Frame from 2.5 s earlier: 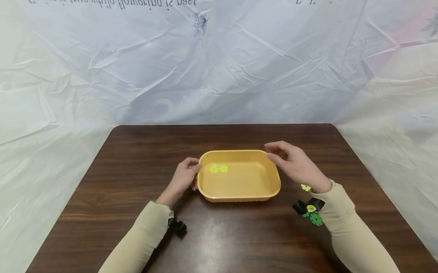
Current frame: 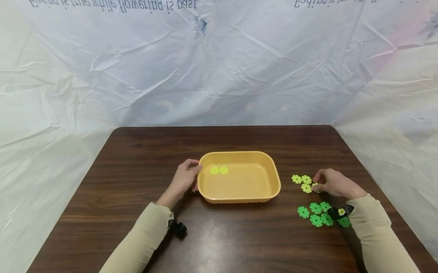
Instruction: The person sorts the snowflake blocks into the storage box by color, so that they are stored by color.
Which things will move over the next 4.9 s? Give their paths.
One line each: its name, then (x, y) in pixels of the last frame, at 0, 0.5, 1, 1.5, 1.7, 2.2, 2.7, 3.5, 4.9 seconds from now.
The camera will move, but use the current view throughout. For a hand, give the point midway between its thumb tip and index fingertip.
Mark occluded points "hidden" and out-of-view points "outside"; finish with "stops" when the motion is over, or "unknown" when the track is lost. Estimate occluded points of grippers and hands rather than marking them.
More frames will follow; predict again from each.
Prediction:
yellow snowflake block: (316, 187) (317, 190) (303, 174) (278, 162) (265, 165) (241, 170) (235, 171) stops
right hand: (316, 188) (318, 190) (307, 173) (281, 161) (269, 164) (245, 172) (240, 174) (239, 174) (265, 153)

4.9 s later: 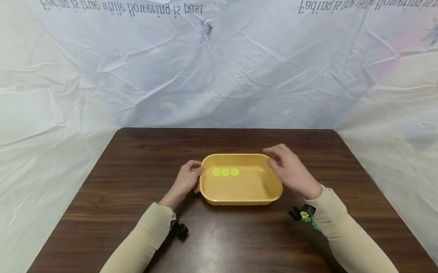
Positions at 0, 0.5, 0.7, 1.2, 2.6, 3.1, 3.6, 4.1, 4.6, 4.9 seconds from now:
yellow snowflake block: (308, 183) (308, 183) (308, 183) (308, 182) (307, 179) (299, 164) (284, 152) (262, 156) (248, 169) (246, 171)
right hand: (267, 156) (308, 163) (309, 179) (309, 185) (312, 180) (303, 163) (288, 153) (265, 159) (249, 173) (246, 176)

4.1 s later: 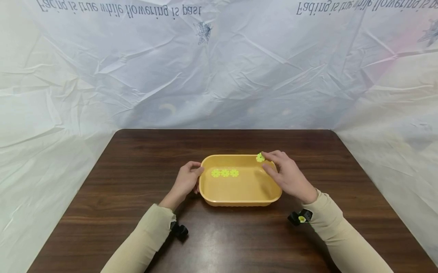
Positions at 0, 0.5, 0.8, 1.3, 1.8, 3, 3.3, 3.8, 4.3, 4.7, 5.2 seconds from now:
yellow snowflake block: (261, 157) (247, 170) (245, 172) stops
right hand: (264, 160) (248, 174) (246, 177) (243, 180) (242, 180) (242, 181) (245, 177) (276, 160) (301, 166) (301, 181) (301, 185)

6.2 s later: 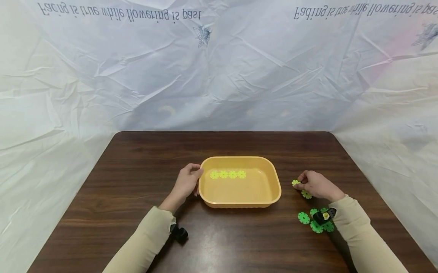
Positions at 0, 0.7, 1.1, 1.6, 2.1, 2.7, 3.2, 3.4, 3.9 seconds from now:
yellow snowflake block: (296, 184) (297, 183) (290, 165) (273, 165) (254, 170) (250, 175) stops
right hand: (300, 186) (300, 182) (294, 165) (276, 172) (254, 177) (249, 179) (250, 176) (250, 177) (248, 180)

